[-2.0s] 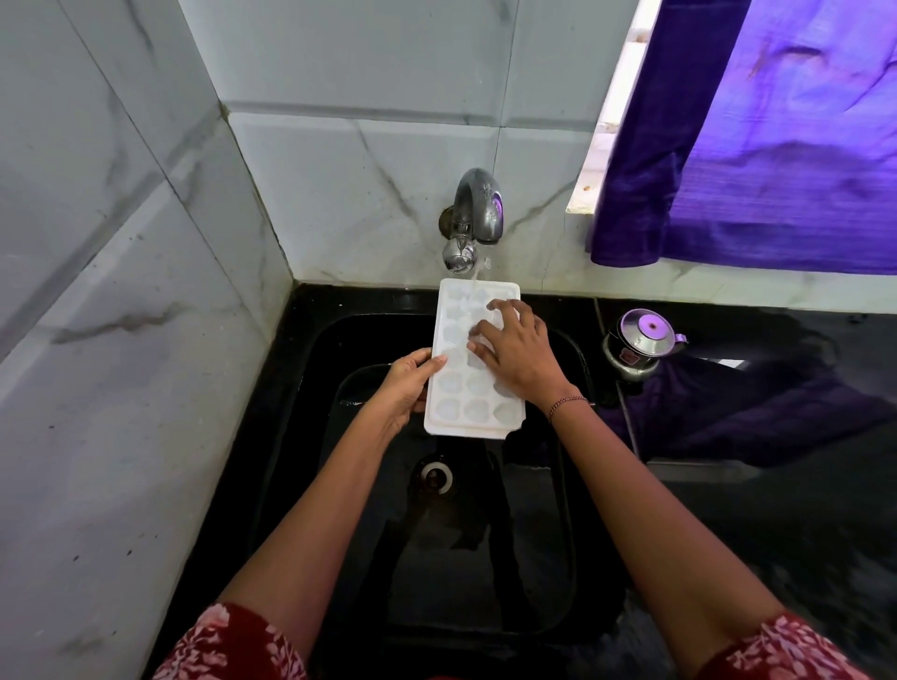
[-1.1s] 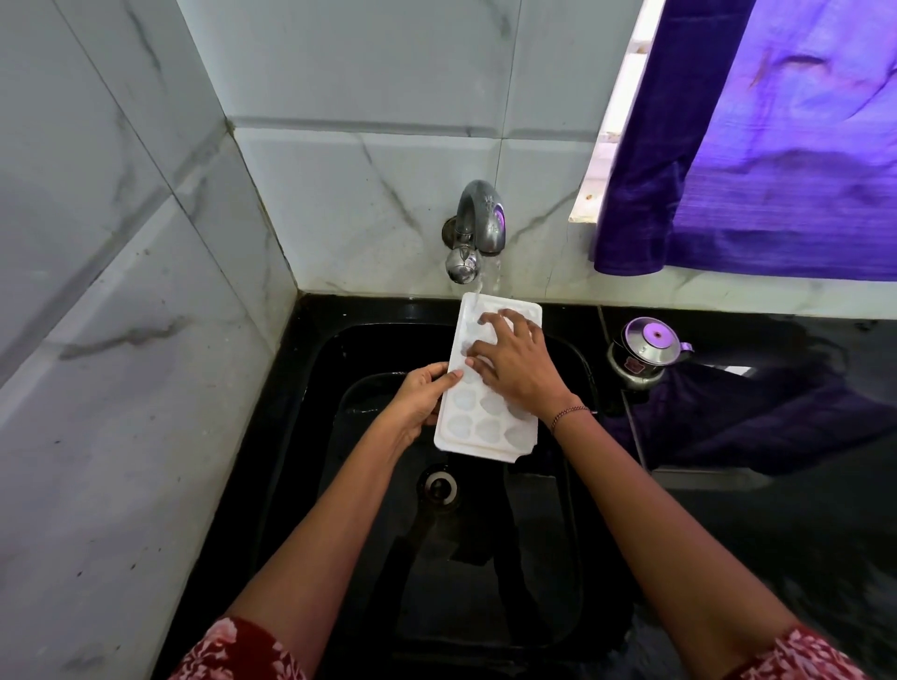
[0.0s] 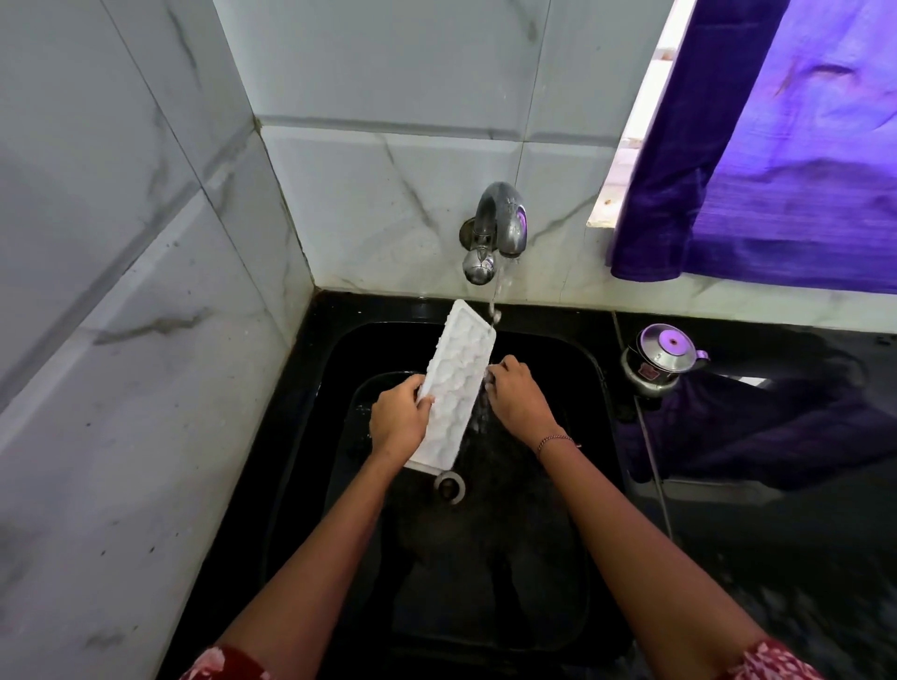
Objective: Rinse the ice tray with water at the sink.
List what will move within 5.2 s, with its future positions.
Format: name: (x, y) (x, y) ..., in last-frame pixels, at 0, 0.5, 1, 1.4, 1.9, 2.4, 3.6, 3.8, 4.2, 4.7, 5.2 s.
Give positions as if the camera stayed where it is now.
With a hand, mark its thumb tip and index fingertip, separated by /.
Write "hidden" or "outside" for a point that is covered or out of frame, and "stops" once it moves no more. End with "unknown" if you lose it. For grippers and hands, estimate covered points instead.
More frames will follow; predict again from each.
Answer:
white ice tray: (451, 388) (461, 412) (467, 403) (479, 395) (483, 396) (494, 402) (502, 419) (499, 426) (497, 431) (480, 431) (484, 428)
left hand: (429, 392)/(429, 381) (431, 416)/(433, 410) (435, 407)/(439, 402) (448, 396)/(452, 388) (451, 396)/(454, 389) (464, 401)/(466, 393) (471, 419)/(475, 412) (468, 426)/(470, 418) (465, 431)/(468, 424) (449, 431)/(452, 425) (452, 431)/(455, 424)
right hand: (490, 379)/(488, 376) (478, 383)/(478, 362) (486, 371)/(493, 357) (482, 362)/(486, 347) (480, 362)/(484, 347) (480, 361)/(482, 351) (483, 363)/(492, 343) (476, 367)/(481, 350) (469, 374)/(471, 353) (475, 373)/(486, 351) (477, 372)/(482, 355)

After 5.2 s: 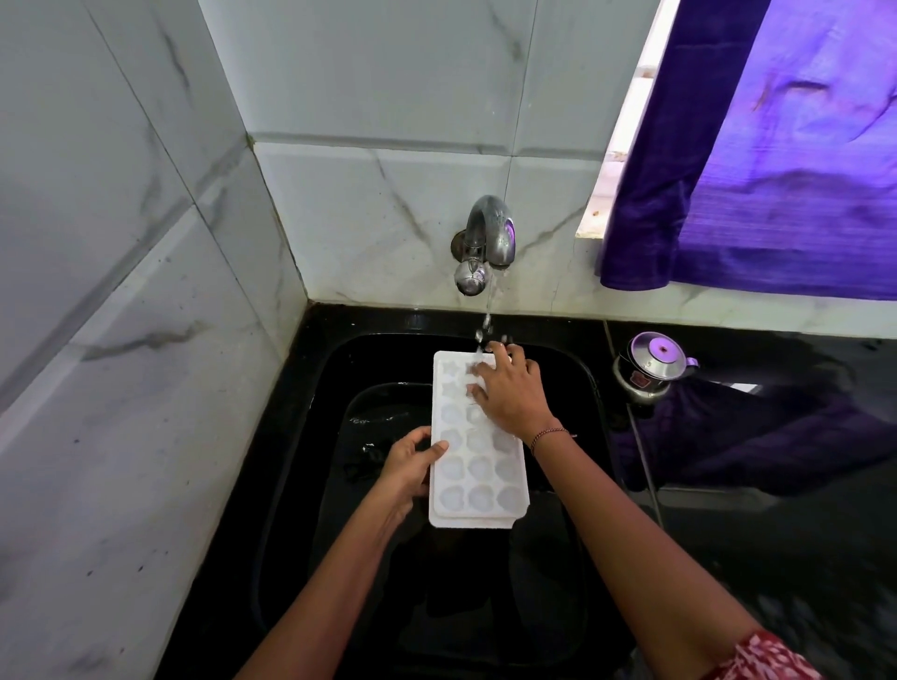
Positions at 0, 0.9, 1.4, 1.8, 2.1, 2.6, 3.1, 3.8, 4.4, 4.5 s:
white ice tray: (478, 437) (467, 435) (464, 432) (480, 412) (462, 397) (464, 398) (463, 399) (486, 371) (466, 370) (464, 369)
left hand: (445, 441)/(448, 434) (436, 440)/(439, 433) (432, 438)/(435, 430) (449, 419)/(456, 408) (432, 407)/(439, 395) (462, 366)/(451, 387) (520, 330)/(523, 353) (401, 391)/(405, 380) (414, 418)/(414, 402) (412, 420)/(411, 402)
right hand: (470, 382)/(475, 364) (483, 368)/(491, 363) (478, 366)/(485, 353) (438, 385)/(445, 349) (427, 481)/(439, 409) (470, 438)/(471, 390) (470, 383)/(492, 366) (525, 349)/(536, 338) (513, 311)/(542, 286) (493, 314)/(525, 281)

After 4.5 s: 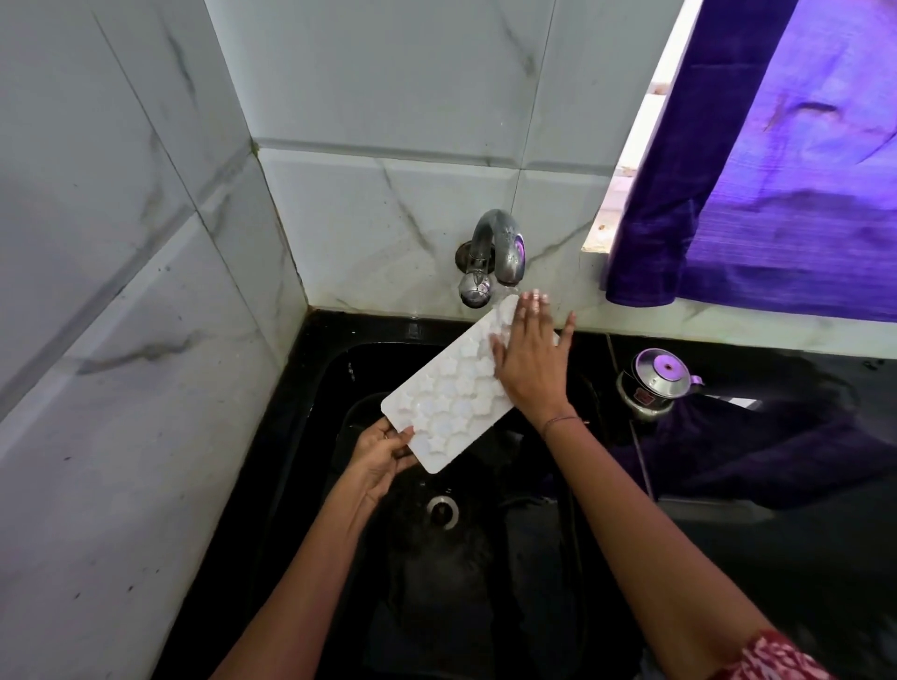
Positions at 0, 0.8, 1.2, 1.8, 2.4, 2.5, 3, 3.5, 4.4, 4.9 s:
white ice tray: (467, 383) (464, 390) (470, 384) (447, 385) (453, 392) (454, 386) (454, 412) (469, 401) (462, 407) (487, 403)
left hand: (412, 433)/(412, 415) (404, 431)/(404, 413) (417, 430)/(416, 412) (399, 433)/(396, 414) (410, 446)/(406, 427) (415, 443)/(412, 427) (398, 452)/(396, 436) (403, 434)/(410, 421) (384, 426)/(392, 414) (402, 406)/(419, 405)
right hand: (498, 328)/(530, 296) (479, 405)/(464, 365) (480, 362)/(508, 330) (463, 441)/(445, 398) (455, 412)/(480, 367) (421, 459)/(439, 406) (505, 382)/(520, 339) (391, 433)/(388, 385) (534, 386)/(530, 388) (564, 385)/(564, 358)

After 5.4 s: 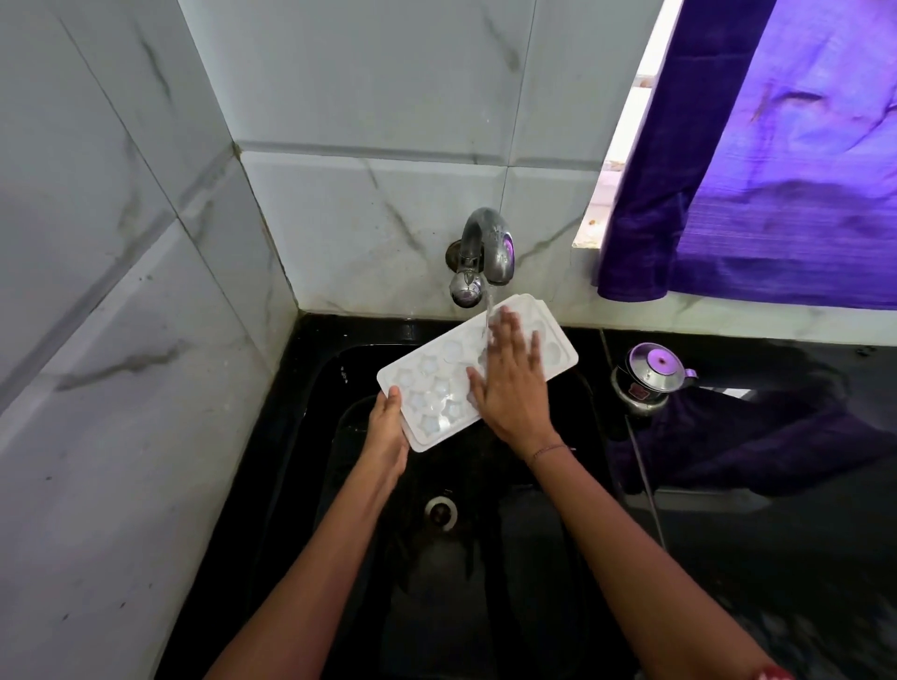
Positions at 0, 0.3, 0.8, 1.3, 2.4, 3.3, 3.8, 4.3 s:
white ice tray: (476, 372) (484, 375) (452, 373) (457, 381) (499, 389) (448, 410) (447, 419) (505, 453)
left hand: (396, 388)/(407, 381) (396, 386)/(413, 378) (374, 391)/(382, 383) (378, 396)/(388, 388) (420, 391)/(434, 390) (372, 410)/(370, 391) (361, 426)/(351, 409) (410, 450)/(407, 432)
right hand: (471, 364)/(501, 321) (410, 426)/(406, 375) (500, 388)/(515, 346) (407, 428)/(390, 387) (455, 279)/(458, 289) (542, 417)/(541, 412) (544, 435)/(546, 425) (599, 472)/(597, 461)

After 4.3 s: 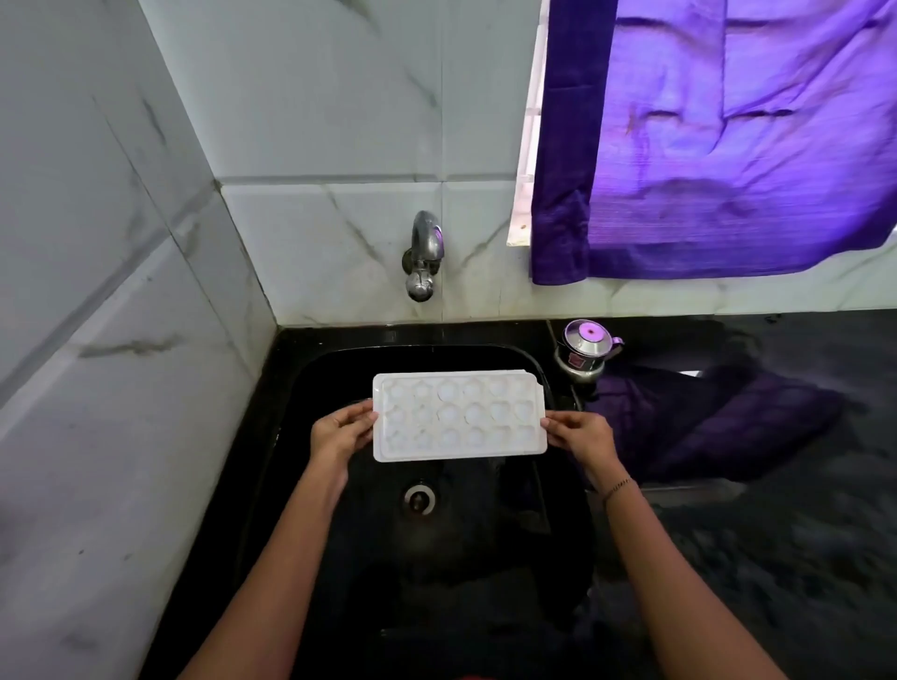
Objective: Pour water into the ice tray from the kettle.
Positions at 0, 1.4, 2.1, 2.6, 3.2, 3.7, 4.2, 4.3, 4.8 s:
white ice tray: (460, 415) (638, 437) stops
small steel kettle with lid: (586, 349) (586, 349) (583, 349) (594, 350) (633, 374) (631, 388) (628, 389) (630, 388) (650, 386)
left hand: (377, 419)/(374, 407) (544, 420)/(517, 409) (565, 334)/(573, 338) (574, 331)/(578, 332) (576, 387)/(562, 372) (568, 428)/(540, 405) (568, 428)/(545, 404) stops
right hand: (543, 425)/(543, 419) (724, 397)/(724, 409) (599, 326)/(603, 345) (606, 330)/(624, 345) (650, 341)/(679, 366) (642, 353)/(672, 376) (639, 354)/(666, 376) (642, 355)/(672, 376) (664, 352)/(693, 374)

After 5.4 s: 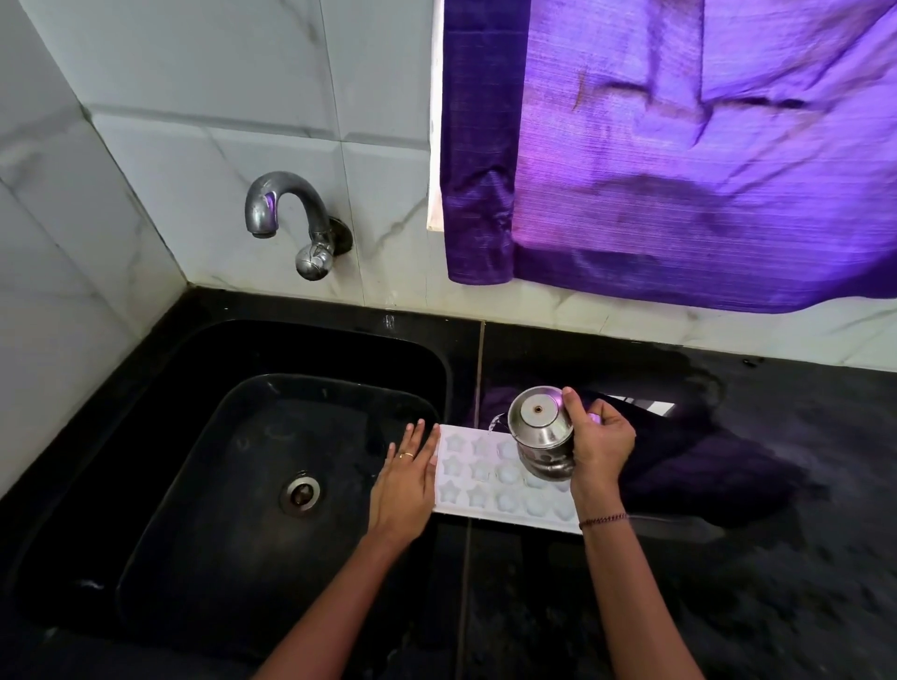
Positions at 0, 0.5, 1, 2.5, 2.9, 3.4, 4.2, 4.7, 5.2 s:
small steel kettle with lid: (544, 432) (549, 429) (569, 433) (587, 434) (593, 438) (598, 443) (607, 439) (626, 447) (630, 450)
right hand: (565, 392)/(585, 425) (577, 391)/(597, 426) (598, 392)/(619, 429) (617, 394)/(639, 431) (620, 397)/(645, 437) (622, 401)/(643, 439) (638, 402)/(660, 438) (655, 405)/(678, 446) (660, 411)/(680, 451)

